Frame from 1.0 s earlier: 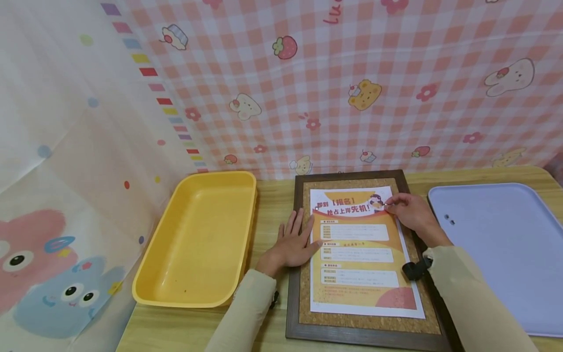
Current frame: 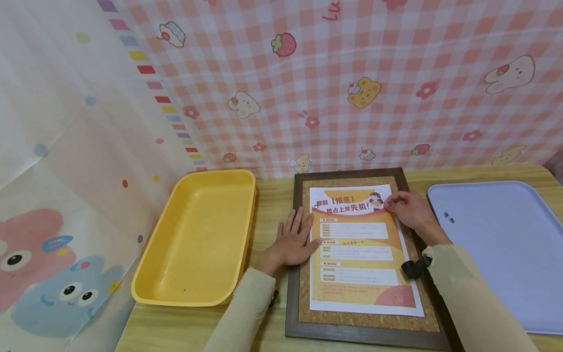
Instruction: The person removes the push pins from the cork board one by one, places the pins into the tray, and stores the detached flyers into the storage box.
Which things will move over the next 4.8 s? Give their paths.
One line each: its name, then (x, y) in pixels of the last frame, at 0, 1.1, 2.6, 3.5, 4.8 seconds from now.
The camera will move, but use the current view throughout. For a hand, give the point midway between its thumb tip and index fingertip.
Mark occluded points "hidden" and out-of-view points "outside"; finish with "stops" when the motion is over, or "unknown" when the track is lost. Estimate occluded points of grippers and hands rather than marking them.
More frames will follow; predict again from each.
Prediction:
small metal push pin: (384, 203) (384, 206) (387, 209) (396, 207) (431, 211)
right hand: (379, 202) (379, 203) (383, 204) (389, 203) (421, 208)

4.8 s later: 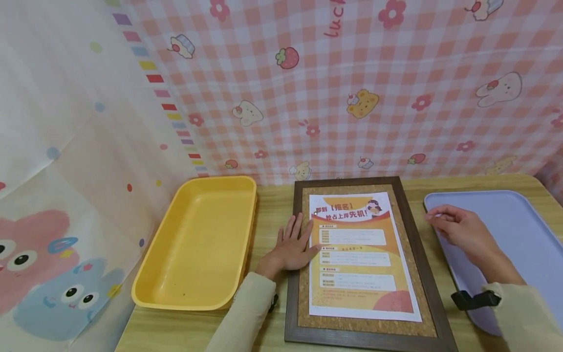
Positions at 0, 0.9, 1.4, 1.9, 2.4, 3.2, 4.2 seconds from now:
small metal push pin: (428, 217) (454, 224) (458, 227) (459, 229) (455, 231) stops
right hand: (417, 214) (442, 220) (446, 222) (448, 225) stops

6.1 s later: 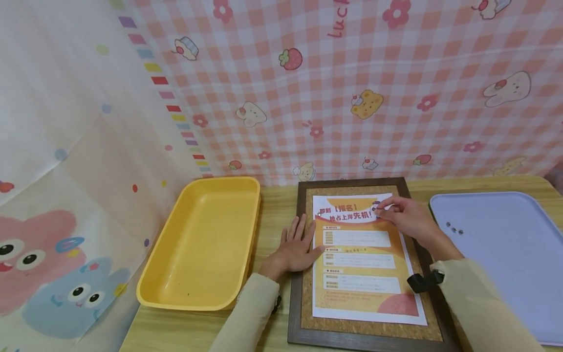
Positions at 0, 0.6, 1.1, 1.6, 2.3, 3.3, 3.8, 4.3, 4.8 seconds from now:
right hand: (371, 209) (352, 210) (340, 211) (330, 213) (323, 213) (316, 212) stops

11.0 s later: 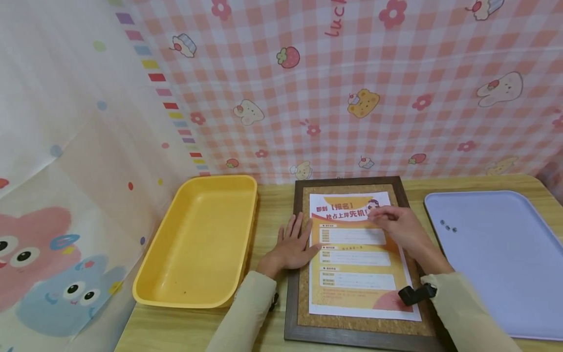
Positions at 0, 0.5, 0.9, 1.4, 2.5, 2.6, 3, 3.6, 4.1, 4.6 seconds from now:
small metal push pin: (369, 217) (382, 216) (395, 218) (410, 219) (453, 220) (456, 221) (464, 225) (463, 230) stops
right hand: (364, 213) (377, 213) (389, 214) (404, 215) (443, 216) (445, 216) (453, 220) (453, 225) stops

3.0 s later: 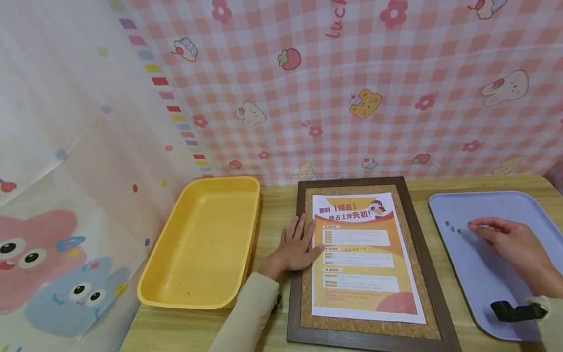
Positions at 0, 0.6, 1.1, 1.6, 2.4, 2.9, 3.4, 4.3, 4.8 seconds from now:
right hand: (458, 220) (458, 226) (457, 227) (459, 227) (458, 229) (458, 224) (437, 219) (402, 210) (390, 208)

